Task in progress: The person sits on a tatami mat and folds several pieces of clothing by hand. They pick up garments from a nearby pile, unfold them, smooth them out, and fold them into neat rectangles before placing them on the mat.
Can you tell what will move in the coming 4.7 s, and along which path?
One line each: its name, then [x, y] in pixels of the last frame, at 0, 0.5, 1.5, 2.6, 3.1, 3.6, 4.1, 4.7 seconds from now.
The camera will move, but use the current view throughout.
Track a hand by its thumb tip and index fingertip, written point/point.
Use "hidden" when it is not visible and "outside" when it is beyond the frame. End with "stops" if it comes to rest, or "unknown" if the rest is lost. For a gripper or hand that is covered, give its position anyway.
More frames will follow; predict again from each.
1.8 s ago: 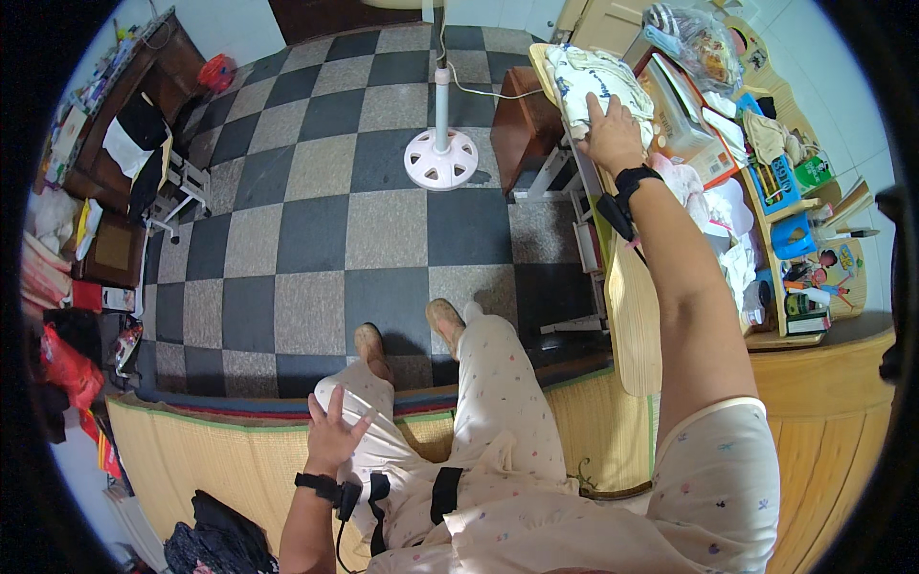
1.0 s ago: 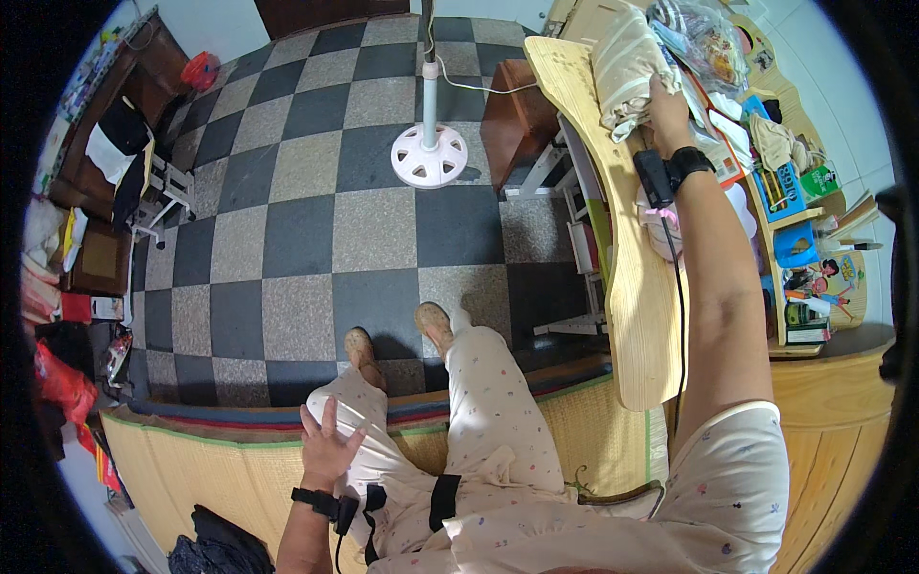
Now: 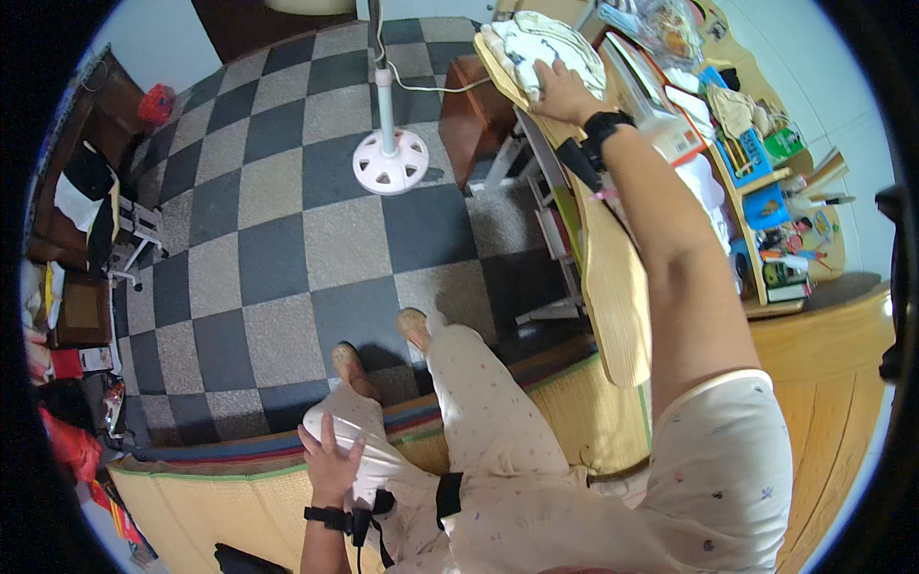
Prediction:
folded white printed garment: [543, 53] [548, 81] stops
dark patterned garment with cream trim: outside outside outside outside outside outside [223, 536] [357, 434]
left hand: [361, 446]/[323, 414] [358, 442]/[320, 412] [358, 459]/[321, 433] outside outside unknown
right hand: [538, 99]/[540, 66] [611, 217]/[606, 185] [634, 247]/[620, 216] [497, 334]/[487, 326] [430, 370]/[414, 364] [340, 451]/[309, 440] outside/[178, 517] [437, 394]/[416, 379]

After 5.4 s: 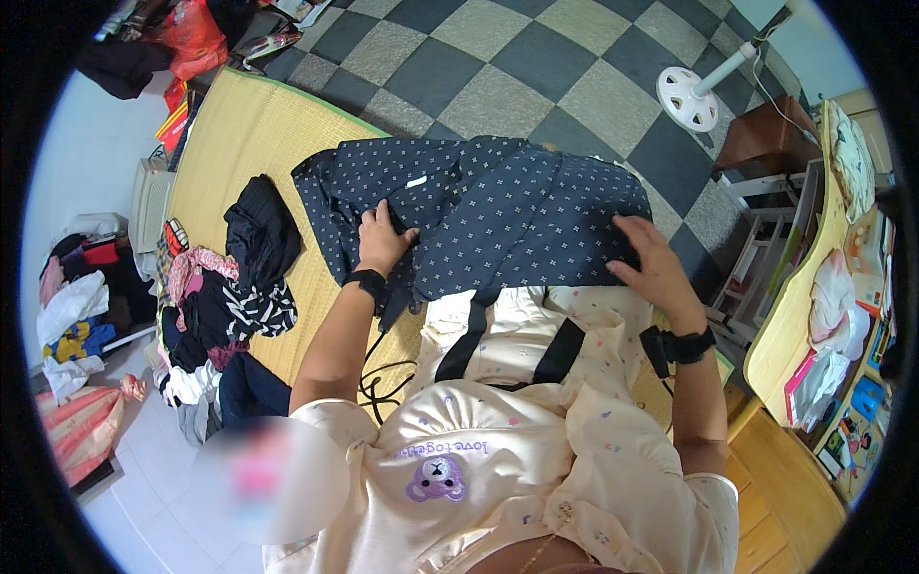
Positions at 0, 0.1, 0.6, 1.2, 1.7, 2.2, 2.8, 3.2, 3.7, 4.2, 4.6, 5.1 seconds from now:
dark patterned garment with cream trim: [488, 215] [481, 214] [433, 207] [517, 241] [531, 260] [575, 259] [544, 198] [521, 182] [554, 256] [568, 257] [585, 258] [629, 262]
left hand: [409, 229]/[384, 203] [401, 227]/[387, 214] [531, 228]/[534, 217] [485, 244]/[486, 210] [474, 344]/[478, 336] [539, 205]/[530, 189] [446, 67]/[473, 89] [318, 72]/[363, 62] [340, 211]/[336, 206] [510, 237]/[508, 220] [547, 235]/[546, 213] [494, 177]/[523, 176]
right hand: [625, 259]/[629, 223] [612, 260]/[613, 224] [547, 236]/[537, 200] [705, 300]/[701, 282] [592, 209]/[589, 192] [651, 194]/[651, 185] [601, 283]/[597, 258] [649, 196]/[643, 174] [680, 291]/[671, 272] [624, 256]/[631, 244] [696, 189]/[669, 190] [802, 230]/[781, 205]

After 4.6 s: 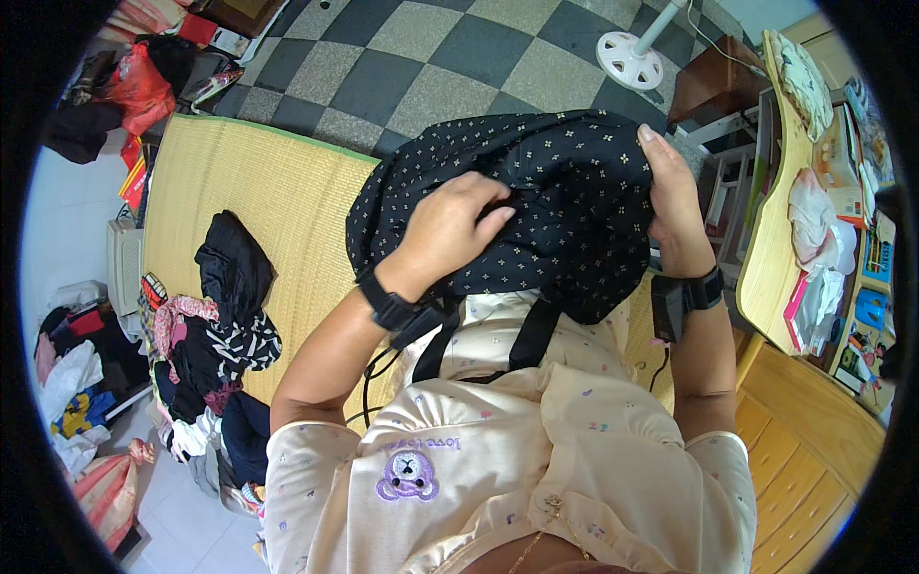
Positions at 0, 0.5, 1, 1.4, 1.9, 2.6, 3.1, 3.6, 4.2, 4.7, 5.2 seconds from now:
dark patterned garment with cream trim: [524, 201] [574, 199] [496, 212] [493, 212] [514, 204] [498, 181] [491, 177] [499, 200] [486, 198] [470, 199] [485, 196]
left hand: [502, 208]/[497, 186] [430, 154]/[460, 149] [422, 196]/[406, 177] [466, 168]/[458, 186] [382, 139]/[374, 148] [457, 106]/[487, 119] [418, 77]/[479, 100] [447, 156]/[432, 129] [456, 258]/[449, 244] [461, 288]/[450, 276] [471, 214]/[460, 204]
right hand: [642, 131]/[616, 138] [759, 141]/[731, 123] [587, 210]/[587, 191] [558, 195]/[558, 167] [618, 117]/[594, 125] [551, 194]/[549, 143] [544, 171]/[542, 153] [568, 147]/[549, 155] [549, 197]/[564, 196] [515, 199]/[529, 197] [515, 241]/[520, 227]

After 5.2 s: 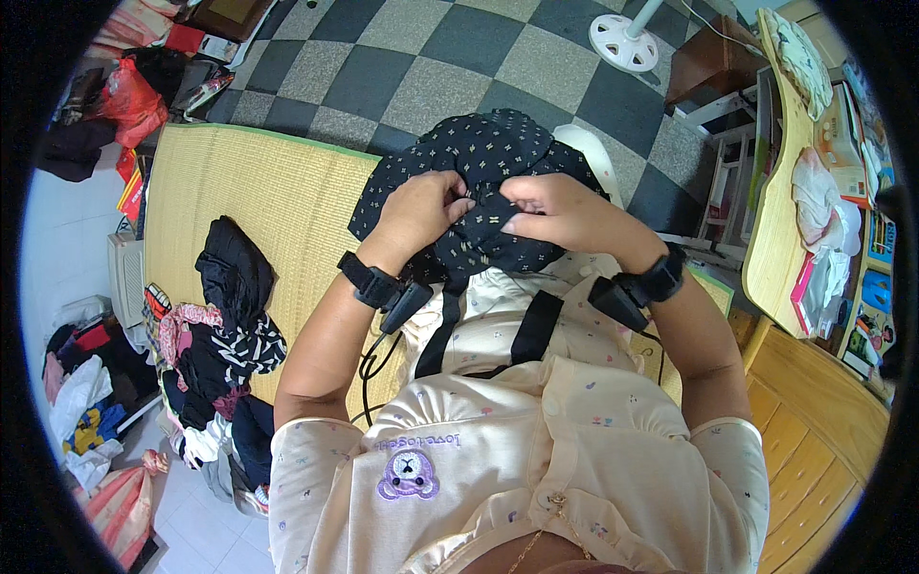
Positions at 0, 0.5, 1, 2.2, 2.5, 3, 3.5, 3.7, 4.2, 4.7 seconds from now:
dark patterned garment with cream trim: [481, 187] [482, 190] [462, 194] [444, 182] [455, 183] [496, 181] [479, 173] [465, 180] [433, 193] [499, 194]
left hand: [468, 206]/[457, 195] [401, 188]/[405, 187] [379, 194]/[377, 186] [399, 160]/[429, 151] [213, 222]/[232, 193] [384, 217]/[369, 216] [404, 206]/[406, 199] [333, 208]/[343, 197] [189, 293]/[205, 257] [313, 298]/[310, 290]
right hand: [513, 232]/[519, 217] [520, 243]/[530, 239] [521, 204]/[524, 210] [565, 163]/[564, 147] [684, 149]/[677, 143] [616, 180]/[613, 155] [519, 175]/[509, 147] [531, 173]/[523, 147] [560, 149]/[558, 131] [686, 197]/[682, 177]

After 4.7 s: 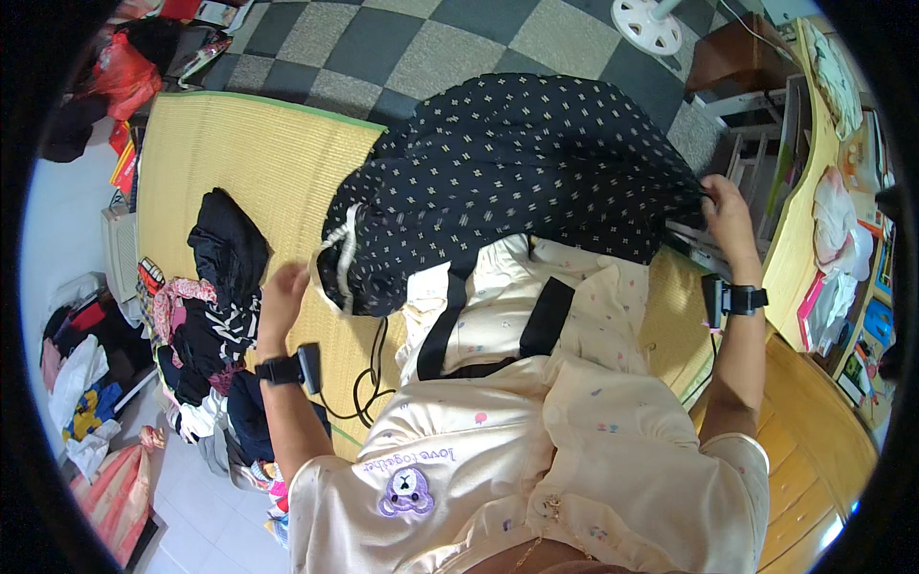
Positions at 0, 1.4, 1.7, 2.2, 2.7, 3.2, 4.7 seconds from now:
dark patterned garment with cream trim: [510, 172] [529, 200] [495, 179] [493, 180] [481, 182] [487, 192] [506, 167]
left hand: [309, 276]/[305, 266] [351, 175]/[361, 186] [358, 199]/[348, 183] [361, 194]/[371, 198] [292, 184]/[317, 174] [304, 210]/[313, 192] [426, 137]/[402, 141]
right hand: [706, 196]/[704, 174] [716, 168]/[713, 157] [619, 191]/[614, 163] [599, 211]/[590, 188] [610, 193]/[609, 172] [658, 134]/[645, 123] [599, 156]/[598, 128]

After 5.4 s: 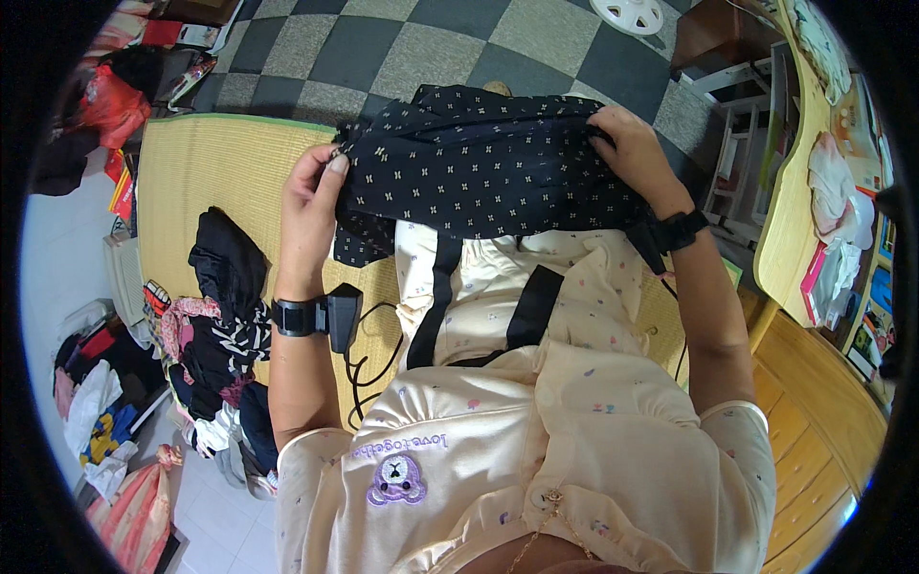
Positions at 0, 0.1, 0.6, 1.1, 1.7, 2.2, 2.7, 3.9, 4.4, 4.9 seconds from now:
dark patterned garment with cream trim: [481, 165] [484, 163] [480, 167] [473, 168] [482, 148] [481, 144] [492, 167] [475, 160] [467, 166] [483, 158]
left hand: [339, 158]/[345, 150] [318, 167]/[325, 158] [317, 194]/[323, 193] [319, 195]/[323, 194] [517, 194]/[505, 182] [512, 185]/[498, 188] [371, 160]/[365, 167] [478, 252]/[487, 231] [414, 197]/[407, 174] [404, 199]/[386, 165]
right hand: [596, 136]/[593, 117] [597, 134]/[590, 115] [568, 165]/[559, 139] [568, 174]/[565, 166] [544, 172]/[542, 169] [536, 185]/[535, 176] [622, 167]/[624, 164] [554, 176]/[547, 149] [520, 183]/[514, 146] [512, 242]/[500, 220]

